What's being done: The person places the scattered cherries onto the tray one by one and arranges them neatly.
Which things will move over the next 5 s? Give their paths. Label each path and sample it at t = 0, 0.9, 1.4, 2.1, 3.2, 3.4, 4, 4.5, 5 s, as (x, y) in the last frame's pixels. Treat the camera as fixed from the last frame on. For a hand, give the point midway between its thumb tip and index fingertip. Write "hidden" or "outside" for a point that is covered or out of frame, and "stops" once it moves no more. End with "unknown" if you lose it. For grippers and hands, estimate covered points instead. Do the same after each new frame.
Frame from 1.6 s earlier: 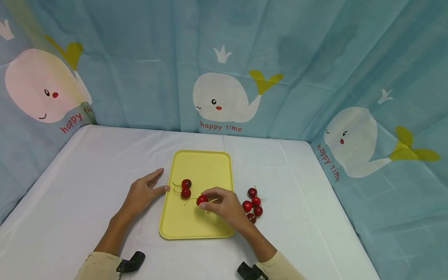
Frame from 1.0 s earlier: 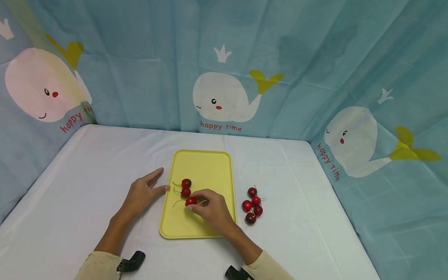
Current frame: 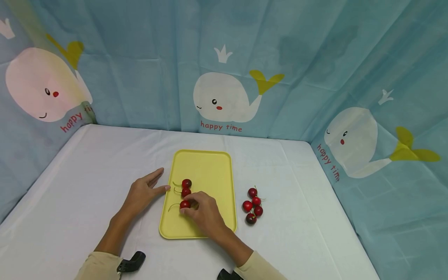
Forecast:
right hand: (176, 207) (177, 206) (179, 205) (185, 204) (218, 199) (223, 200) (240, 203) (252, 205) (256, 207)

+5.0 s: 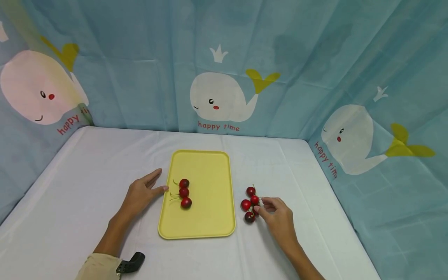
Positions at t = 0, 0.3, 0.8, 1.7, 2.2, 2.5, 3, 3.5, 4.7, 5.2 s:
dark red cherry: (256, 211) (257, 210) (263, 207) (265, 201) (254, 202) (249, 204) (240, 206) (227, 208) (196, 213) (188, 215)
right hand: (254, 206) (253, 209) (257, 208) (260, 203) (249, 204) (244, 207) (236, 208) (221, 211) (190, 216) (181, 218)

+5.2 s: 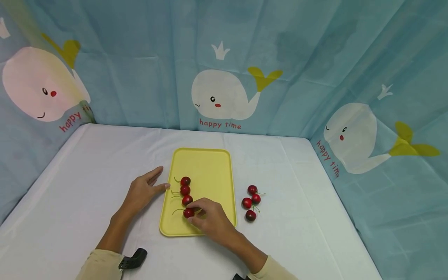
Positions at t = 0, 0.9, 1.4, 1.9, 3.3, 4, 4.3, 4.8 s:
dark red cherry: (189, 213) (185, 216) (184, 217) (184, 220) stops
right hand: (182, 216) (178, 218) (177, 219) (177, 220) (207, 206) (225, 205) (235, 206) (244, 208)

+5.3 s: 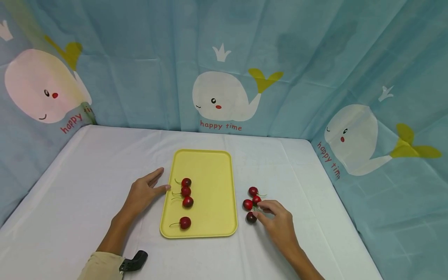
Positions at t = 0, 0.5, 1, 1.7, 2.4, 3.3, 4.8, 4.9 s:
dark red cherry: (251, 218) (251, 218) (251, 217) (257, 214) (266, 213) (268, 202) (260, 194) (257, 193)
bright red cherry: (248, 205) (248, 205) (248, 205) (248, 205) (252, 215) (257, 208) (248, 205) (248, 205)
right hand: (251, 212) (252, 215) (248, 216) (251, 216) (258, 215) (262, 202) (255, 195) (253, 194)

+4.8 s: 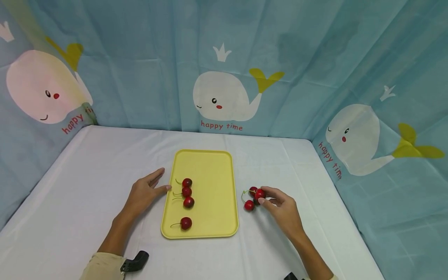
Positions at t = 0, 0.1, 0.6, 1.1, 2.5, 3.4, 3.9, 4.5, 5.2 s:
dark red cherry: (260, 194) (258, 194) (249, 191) (240, 187) (219, 182) stops
right hand: (256, 195) (254, 194) (244, 192) (235, 189) (213, 181) (211, 183) (213, 183) (225, 182) (246, 189)

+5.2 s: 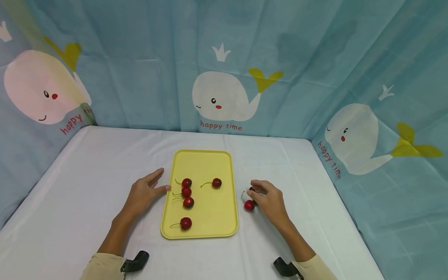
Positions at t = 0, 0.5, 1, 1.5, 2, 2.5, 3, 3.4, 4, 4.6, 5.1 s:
bright red cherry: (249, 205) (249, 205) (249, 205) (249, 205) (249, 205) (250, 204) (248, 202) (246, 200) (239, 197) (229, 195) (222, 195)
right hand: (245, 189) (248, 198) (247, 202) (243, 205) (242, 207) (244, 206) (243, 204) (240, 203) (233, 201) (223, 199) (216, 198)

